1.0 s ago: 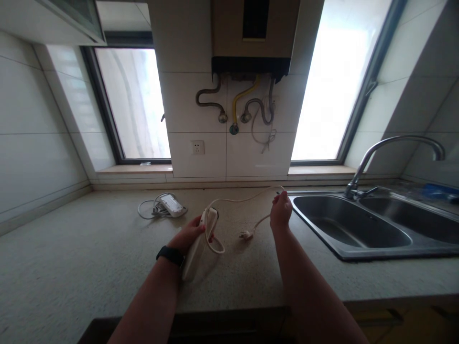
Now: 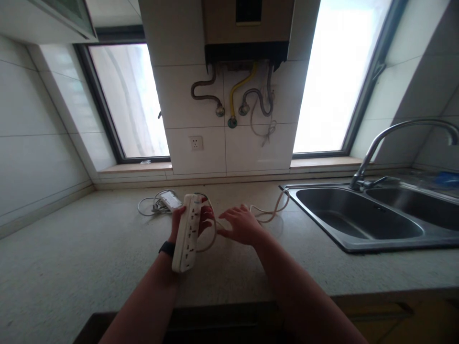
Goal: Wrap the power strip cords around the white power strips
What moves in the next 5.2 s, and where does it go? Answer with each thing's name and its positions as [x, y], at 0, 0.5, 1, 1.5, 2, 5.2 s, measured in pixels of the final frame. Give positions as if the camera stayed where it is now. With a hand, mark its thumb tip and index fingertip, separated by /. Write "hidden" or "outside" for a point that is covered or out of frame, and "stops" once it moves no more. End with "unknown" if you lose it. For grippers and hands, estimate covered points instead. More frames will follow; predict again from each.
long white power strip with cord: [187, 232] [184, 230] [184, 231] [194, 225] hidden [206, 233]
left hand: [186, 207]/[205, 200] [176, 206]/[197, 198] [177, 205]/[199, 199] [191, 203]/[198, 201] unknown
right hand: [220, 232]/[221, 218] [245, 218]/[245, 217] [259, 204]/[260, 206] [289, 192]/[291, 194] [255, 198]/[259, 186] [301, 127]/[306, 122]

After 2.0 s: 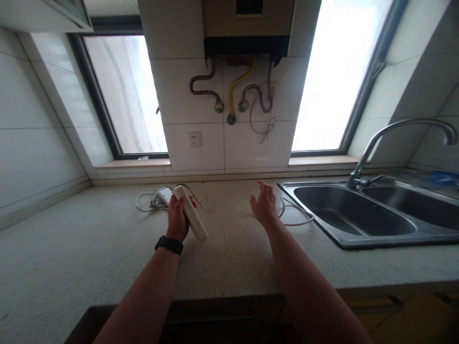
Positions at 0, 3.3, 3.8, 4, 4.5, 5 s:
right hand: [253, 195]/[257, 183] [300, 123]/[305, 119] [270, 134]/[273, 132] [264, 128]/[273, 131] [259, 134]/[266, 145] [248, 223]/[247, 217]

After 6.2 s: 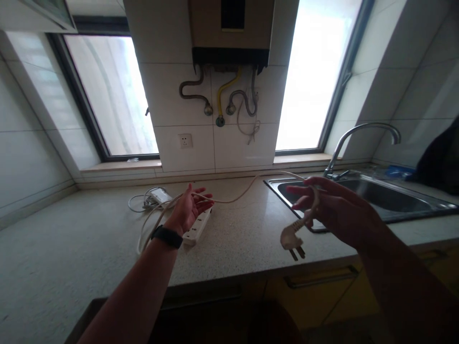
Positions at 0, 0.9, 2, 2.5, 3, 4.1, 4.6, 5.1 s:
long white power strip with cord: [198, 226] [198, 226] [198, 226] [198, 226] [191, 210] [200, 208] [202, 198] [200, 201]
left hand: [192, 185]/[205, 189] [188, 190]/[200, 186] [194, 218]/[196, 212] [179, 192]/[177, 183] [220, 207]/[212, 178] [209, 218]/[207, 194] [206, 203]/[204, 199] [192, 193]/[207, 197]
right hand: [316, 197]/[305, 186] [286, 171]/[274, 171] [299, 130]/[296, 132] [278, 158]/[280, 159] [229, 192]/[229, 189] [241, 175]/[240, 180] [247, 187]/[239, 174] [217, 196]/[214, 186]

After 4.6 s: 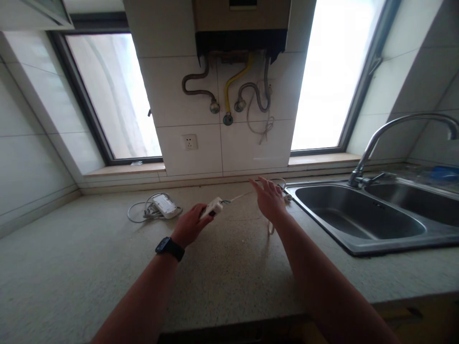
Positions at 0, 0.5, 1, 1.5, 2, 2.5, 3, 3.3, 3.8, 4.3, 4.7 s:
long white power strip with cord: [208, 212] [205, 217] [199, 214] [197, 211] [211, 198] [212, 218] [213, 222] [216, 223] [213, 216] [200, 204] [200, 205]
left hand: [213, 216]/[210, 211] [195, 206]/[213, 209] [185, 201]/[209, 201] [180, 205]/[202, 198] [207, 211]/[181, 190] [211, 224]/[219, 204] [213, 231]/[220, 209] [213, 230]/[219, 209] [212, 224]/[213, 203] [206, 208]/[201, 200] [206, 209]/[201, 209]
right hand: [262, 195]/[251, 180] [226, 207]/[223, 195] [220, 214]/[217, 212] [206, 238]/[211, 205] [223, 216]/[227, 192] [220, 233]/[218, 208] [239, 211]/[233, 209] [239, 208]/[234, 205] [228, 207]/[225, 220] [227, 218]/[224, 214] [224, 224]/[226, 224]

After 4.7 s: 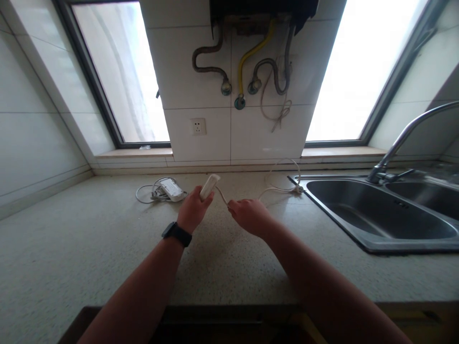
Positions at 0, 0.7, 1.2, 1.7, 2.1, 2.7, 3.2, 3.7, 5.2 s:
long white power strip with cord: [207, 189] [223, 203] [235, 222] [238, 219] [230, 203] [206, 187] [203, 185] [210, 189] [224, 197]
left hand: [213, 194]/[208, 194] [221, 209]/[218, 204] [234, 221]/[238, 214] [234, 215]/[238, 205] [228, 207]/[230, 191] [211, 193]/[208, 187] [209, 193]/[205, 189] [209, 197]/[206, 182] [219, 206]/[221, 184]
right hand: [231, 210]/[233, 211] [238, 210]/[237, 210] [243, 216]/[249, 216] [246, 198]/[252, 206] [242, 194]/[245, 204] [236, 207]/[239, 208] [262, 183]/[258, 186] [254, 190]/[242, 185] [235, 197]/[238, 207]

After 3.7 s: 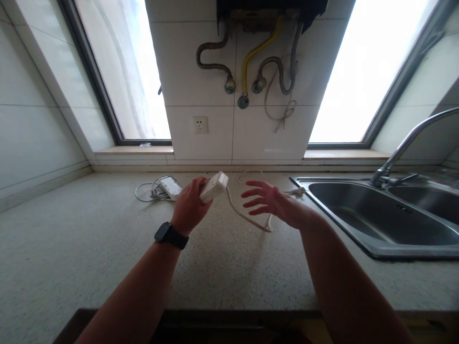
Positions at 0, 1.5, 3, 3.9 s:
long white power strip with cord: [212, 189] [226, 197] [225, 196] [224, 241]
left hand: [211, 197]/[207, 181] [221, 207]/[223, 184] [225, 208]/[225, 192] [220, 249]/[243, 242]
right hand: [259, 191]/[245, 186] [237, 198]/[241, 208] [231, 207]/[235, 213] [257, 237]/[246, 228]

